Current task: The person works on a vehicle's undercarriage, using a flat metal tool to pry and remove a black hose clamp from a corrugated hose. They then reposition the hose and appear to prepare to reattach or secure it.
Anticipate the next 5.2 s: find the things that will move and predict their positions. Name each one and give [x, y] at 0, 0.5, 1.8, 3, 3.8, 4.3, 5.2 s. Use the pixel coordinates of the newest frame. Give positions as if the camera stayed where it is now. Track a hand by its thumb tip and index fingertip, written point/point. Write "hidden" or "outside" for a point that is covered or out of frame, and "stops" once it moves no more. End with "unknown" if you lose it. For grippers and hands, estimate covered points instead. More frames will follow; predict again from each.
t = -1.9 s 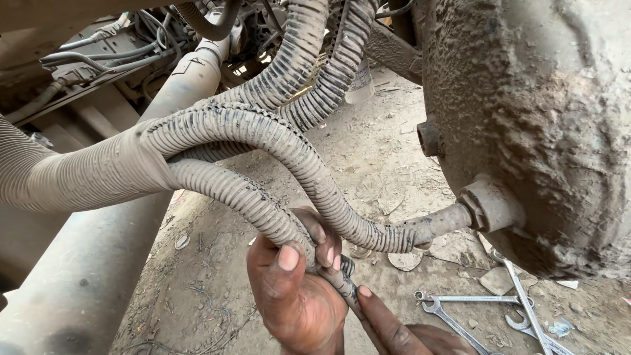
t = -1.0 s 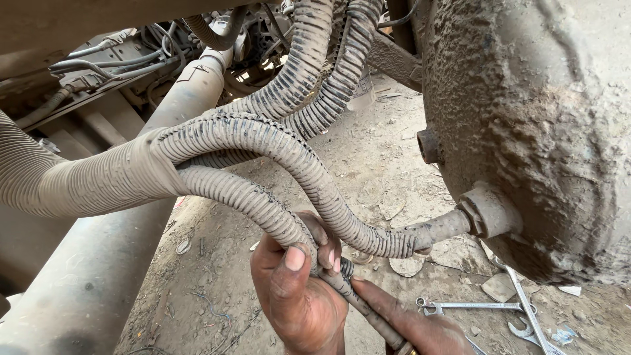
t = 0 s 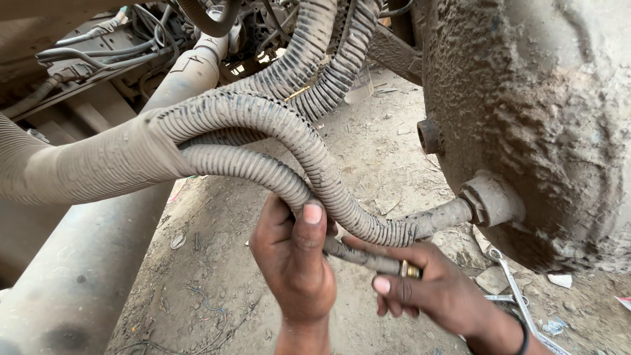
thin corrugated hose with brass fitting: [296, 192] [296, 169] [296, 185] [294, 195] [299, 177] [319, 170] [298, 173]
left hand: [311, 209]/[325, 206] [274, 179]/[296, 183] [240, 180]/[265, 156] [235, 188]/[278, 178] [319, 205]/[314, 203] [198, 182]/[201, 159] [194, 182]/[200, 180]
right hand: [379, 285]/[354, 250] [385, 224]/[364, 188] [372, 256]/[367, 259] [372, 282]/[373, 254] [372, 249]/[376, 213] [388, 249]/[401, 214] [377, 277]/[409, 236]

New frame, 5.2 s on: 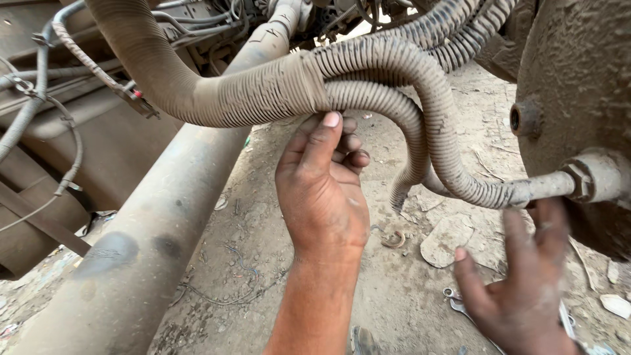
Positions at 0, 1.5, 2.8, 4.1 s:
strip of dusty black tape: [314, 82] [312, 81] [314, 58] [340, 124]
left hand: [330, 118]/[334, 117] [320, 109]/[341, 129] [331, 29]/[331, 43] [250, 23]/[250, 3]
right hand: [461, 240]/[515, 197] [421, 283]/[425, 248] [322, 105]/[317, 84] [344, 148]/[340, 152]

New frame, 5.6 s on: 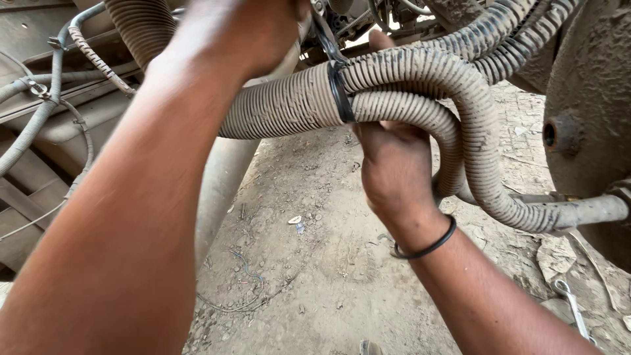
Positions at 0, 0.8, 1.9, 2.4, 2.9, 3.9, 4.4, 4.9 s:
strip of dusty black tape: [325, 35] [315, 167] hidden [370, 293] stops
flat metal blade: hidden hidden hidden outside outside [394, 289] [385, 179] [377, 166]
left hand: [300, 10]/[295, 12] [259, 43]/[260, 29] [334, 114]/[314, 48] unknown
right hand: [348, 117]/[343, 101] [365, 132]/[355, 148] [342, 234]/[339, 213] [470, 317]/[474, 314] outside [402, 307]/[405, 303] [392, 217]/[378, 207] [379, 194]/[376, 175]

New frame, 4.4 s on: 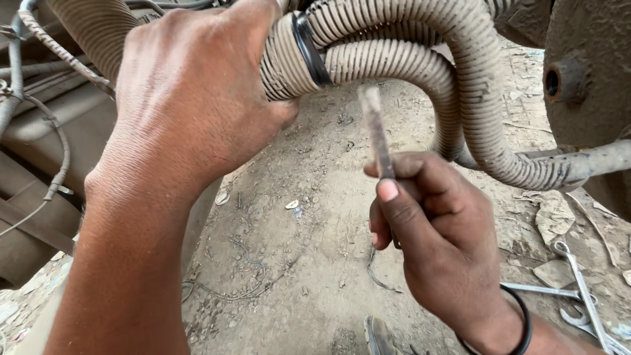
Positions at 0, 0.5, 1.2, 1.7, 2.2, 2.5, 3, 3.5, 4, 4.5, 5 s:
flat metal blade: [378, 140] [368, 126] [354, 122] [305, 157] [342, 122] [328, 134] [304, 133] [290, 130] [292, 130] [305, 144] [293, 120]
left hand: [280, 101]/[269, 2] [272, 108]/[261, 19] [281, 113]/[262, 24] [255, 66]/[250, 63] [255, 66]/[255, 33] [247, 62]/[253, 14] [249, 57]/[254, 53] [250, 57]/[254, 56] [252, 52]/[260, 54] [243, 54]/[259, 45] [244, 58]/[253, 66]
right hand: [388, 190]/[372, 179] [372, 164]/[368, 143] [358, 160]/[353, 142] [331, 183]/[320, 172] [351, 159]/[341, 144] [345, 166]/[331, 164] [322, 156]/[310, 181] [317, 149]/[306, 183] [326, 148]/[324, 188] [336, 165]/[333, 177] [323, 127]/[335, 153]

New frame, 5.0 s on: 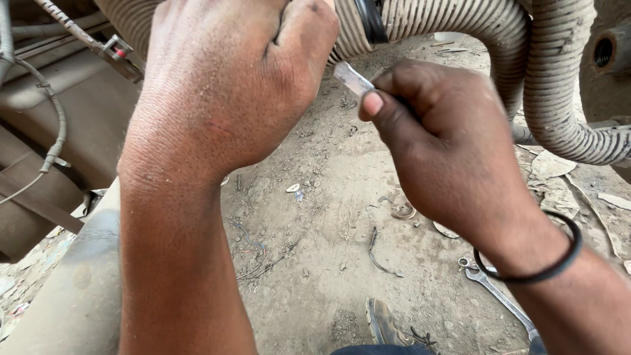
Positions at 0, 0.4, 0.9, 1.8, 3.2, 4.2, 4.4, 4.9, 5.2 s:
flat metal blade: [355, 81] [364, 79] [354, 79] [362, 80] [376, 80] [380, 67] [405, 53] [367, 73] [362, 71]
left hand: [296, 14]/[300, 26] [301, 8]/[303, 26] [301, 7]/[301, 36] [296, 9]/[303, 28] [295, 14]/[291, 41] [309, 6]/[301, 35] [302, 10]/[302, 40] [289, 10]/[296, 27] [297, 4]/[299, 24]
right hand: [365, 97]/[376, 126] [378, 90]/[387, 113] [372, 100]/[381, 124] [375, 97]/[384, 121] [394, 94]/[398, 119] [388, 77]/[398, 107] [397, 72]/[406, 103] [376, 85]/[386, 111] [374, 86]/[387, 113]

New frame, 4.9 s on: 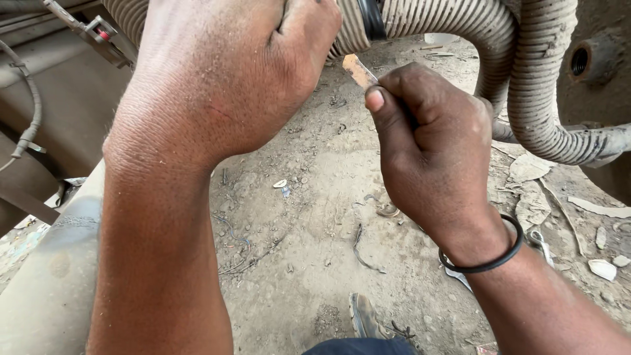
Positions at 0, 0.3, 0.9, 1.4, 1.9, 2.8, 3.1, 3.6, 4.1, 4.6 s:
flat metal blade: [361, 73] [356, 70] [375, 64] [378, 63] [377, 61] [412, 150] [413, 143] [418, 145] [421, 146] [405, 152]
right hand: [369, 84]/[377, 109] [367, 85]/[378, 111] [387, 75]/[394, 101] [389, 73]/[394, 96] [388, 70]/[395, 95] [413, 164]/[411, 173] [415, 159]/[410, 169] [419, 164]/[411, 171] [421, 166]/[412, 174] [410, 169]/[402, 181]

